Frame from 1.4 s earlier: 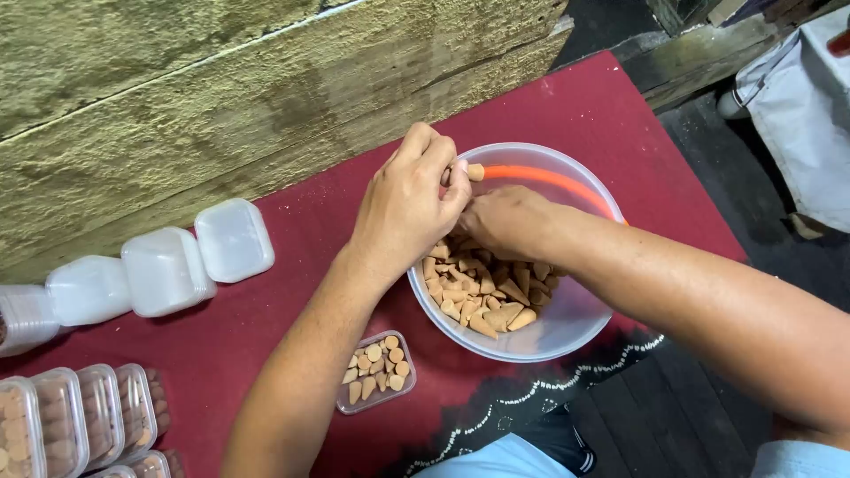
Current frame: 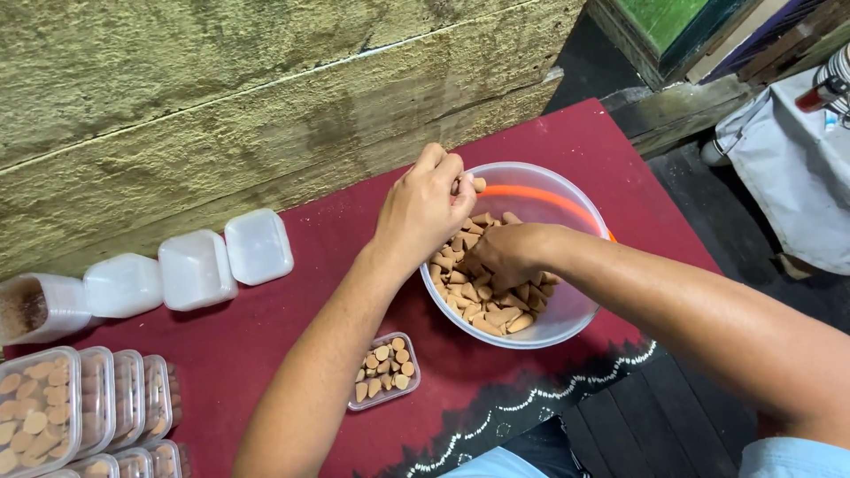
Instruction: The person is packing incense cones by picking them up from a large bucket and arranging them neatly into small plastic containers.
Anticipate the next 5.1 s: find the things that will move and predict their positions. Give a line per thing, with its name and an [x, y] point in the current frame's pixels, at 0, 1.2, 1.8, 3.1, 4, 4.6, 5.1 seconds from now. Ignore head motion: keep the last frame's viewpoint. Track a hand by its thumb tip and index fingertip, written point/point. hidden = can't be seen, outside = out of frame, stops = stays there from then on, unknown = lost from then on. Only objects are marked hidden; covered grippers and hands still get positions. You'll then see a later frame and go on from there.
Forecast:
clear plastic bucket with orange handle: [515, 255] [507, 250] [507, 250] [507, 250] [516, 253] [514, 265] [529, 294]
tan incense cone: [477, 185] [275, 384] [334, 396] [344, 383] hidden hidden hidden
tan incense cone: hidden [436, 391] [385, 368] [389, 384] hidden hidden hidden
left hand: [468, 182]/[453, 189] [279, 392]/[277, 409] [339, 402]/[337, 397] [352, 382]/[340, 378] [440, 244]/[434, 185] [431, 255]/[444, 196] [434, 283]/[459, 219]
right hand: [496, 288]/[484, 279] [445, 396]/[428, 382] [391, 370]/[389, 363] [394, 381]/[391, 374] [492, 304]/[483, 257] [474, 264]/[457, 256] [482, 324]/[474, 305]

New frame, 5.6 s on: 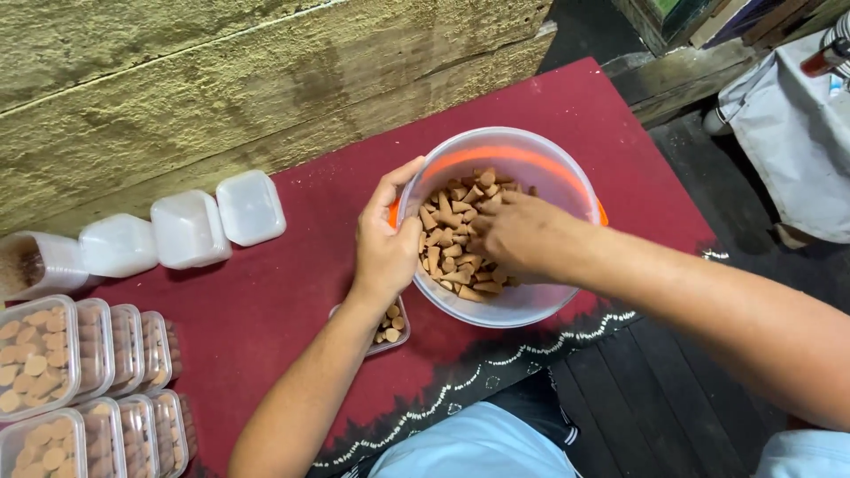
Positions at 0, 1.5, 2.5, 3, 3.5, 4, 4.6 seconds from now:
clear plastic bucket with orange handle: [498, 227] [483, 214] [488, 214] [501, 205] [493, 204] stops
tan incense cone: hidden hidden [468, 188] [244, 300] [285, 341] [322, 341] [330, 343]
tan incense cone: hidden hidden hidden [520, 155] [363, 329] [341, 330] [347, 331]
left hand: [407, 223]/[421, 157] [458, 223]/[465, 210] [474, 198]/[475, 197] [241, 308]/[234, 292] [281, 348]/[287, 324] [329, 350]/[324, 339] [332, 347]/[330, 341]
right hand: [505, 269]/[502, 253] [513, 190]/[519, 179] [512, 181]/[515, 168] [530, 160]/[500, 128] [368, 353]/[356, 348] [341, 344]/[341, 338] [351, 341]/[351, 336]

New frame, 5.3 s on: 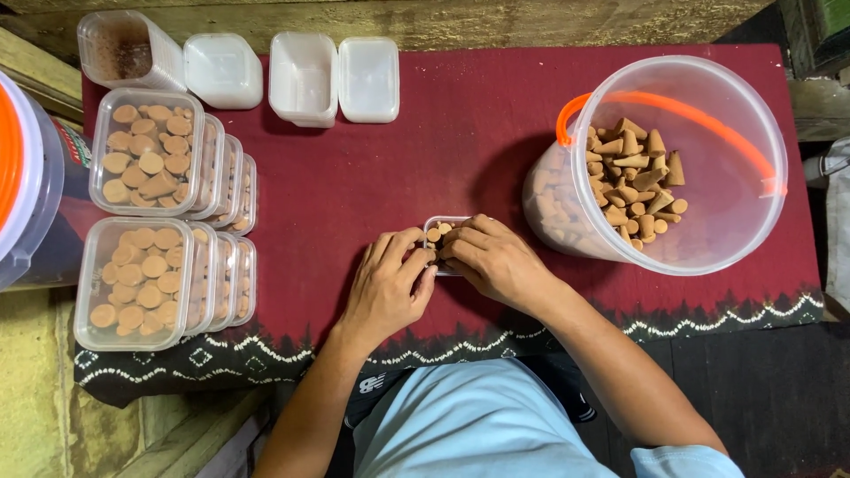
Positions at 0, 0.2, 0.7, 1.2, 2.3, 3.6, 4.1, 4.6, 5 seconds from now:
clear plastic bucket with orange handle: [660, 167] [660, 167] [660, 167] [660, 167] [651, 184] [665, 176] [665, 176] [669, 171] [669, 171]
tan incense cone: hidden hidden hidden hidden hidden hidden [673, 76] [658, 58] [479, 183]
tan incense cone: hidden hidden hidden hidden hidden hidden hidden [683, 135] [680, 203]
left hand: [432, 267]/[430, 261] [431, 266]/[430, 260] [425, 237]/[422, 245] [663, 178]/[662, 163] [608, 156]/[599, 172] [714, 88]/[732, 82] [702, 63]/[729, 67] [688, 41]/[725, 33] [469, 186]/[487, 164]
right hand: [445, 260]/[450, 256] [444, 260]/[450, 257] [546, 298]/[543, 292] [768, 119]/[795, 77] [733, 133]/[759, 74] [663, 172]/[645, 179] [600, 186]/[628, 173] [689, 157]/[684, 141] [715, 228]/[677, 198]

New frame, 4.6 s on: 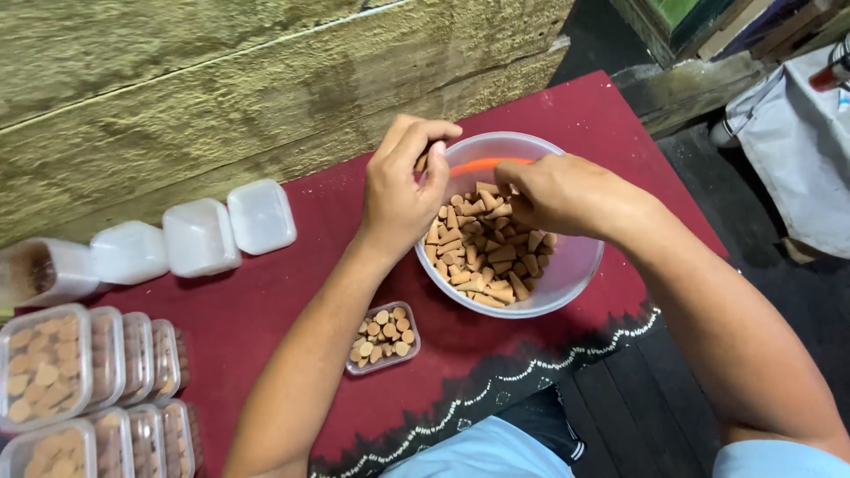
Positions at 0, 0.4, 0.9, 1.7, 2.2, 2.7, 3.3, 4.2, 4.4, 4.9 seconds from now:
tan incense cone: [421, 162] [319, 301] [354, 354] [354, 343] hidden hidden hidden hidden hidden hidden
tan incense cone: [506, 190] [474, 270] [385, 338] [379, 343] hidden hidden hidden hidden hidden hidden
left hand: [437, 144]/[458, 132] [310, 307]/[320, 284] [360, 361]/[361, 351] [366, 360]/[364, 356] [331, 351]/[339, 346] [376, 280]/[382, 276] [506, 199]/[504, 208] [512, 251]/[511, 238] [507, 272]/[506, 256] [377, 267]/[396, 241]
right hand: [516, 207]/[511, 193] [513, 280]/[465, 269] [395, 341]/[377, 327] [389, 350]/[383, 351] [423, 349]/[404, 350] [585, 190]/[576, 181] [554, 175]/[535, 158] [555, 182]/[536, 172] [558, 183]/[536, 174] [532, 226]/[529, 225]

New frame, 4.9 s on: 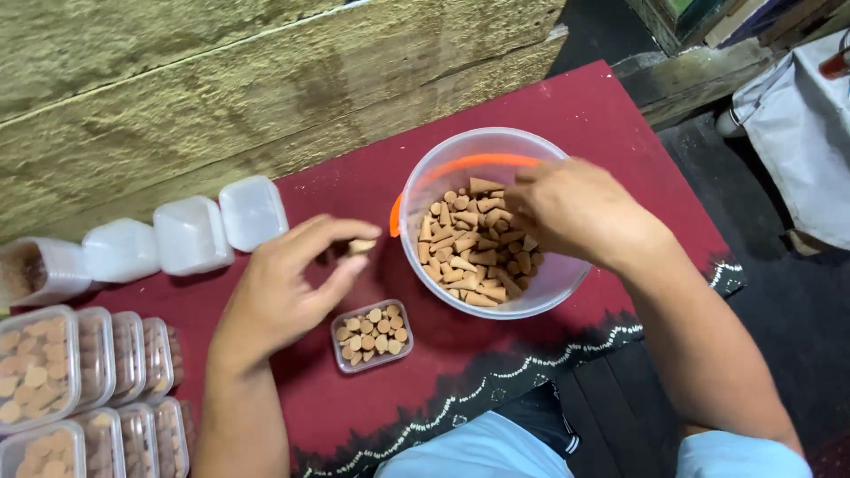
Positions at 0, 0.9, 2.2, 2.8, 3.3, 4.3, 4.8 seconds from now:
tan incense cone: [360, 246] [316, 355] [340, 360] [343, 343] hidden hidden hidden
tan incense cone: hidden [490, 287] [361, 352] [362, 350] [388, 346] hidden hidden
left hand: [362, 261]/[382, 235] [311, 360]/[316, 343] [344, 373]/[344, 367] [350, 373]/[352, 350] [355, 375]/[350, 356] [486, 222]/[478, 218] [500, 226]/[501, 229]
right hand: [525, 218]/[523, 217] [498, 317]/[478, 289] [360, 359]/[359, 356] [380, 357]/[359, 356] [455, 374]/[436, 376] [520, 154]/[513, 120] [514, 165]/[512, 116]

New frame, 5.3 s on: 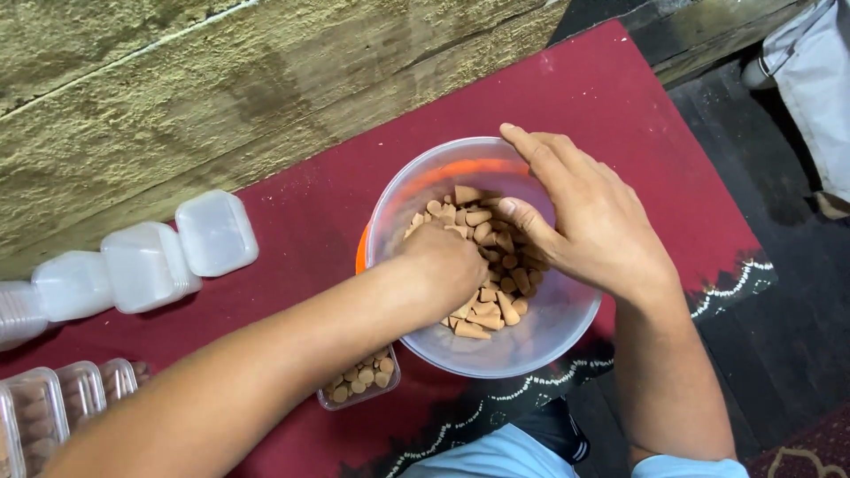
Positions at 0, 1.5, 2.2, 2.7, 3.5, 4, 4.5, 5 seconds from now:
clear plastic bucket with orange handle: [483, 258] [500, 228] [500, 226] [500, 226] [509, 222] stops
tan incense cone: hidden [324, 403] [332, 396] [336, 387] hidden hidden hidden hidden
left hand: [449, 278]/[457, 290] [322, 413]/[326, 403] [339, 401]/[332, 405] [357, 392]/[334, 389] [346, 408]/[340, 392] stops
right hand: [499, 201]/[504, 126] [507, 212]/[505, 129] [511, 215]/[503, 134] [513, 215]/[504, 135] [554, 375]/[508, 362] [358, 406]/[345, 376] [360, 405]/[351, 369] [374, 388]/[341, 387]

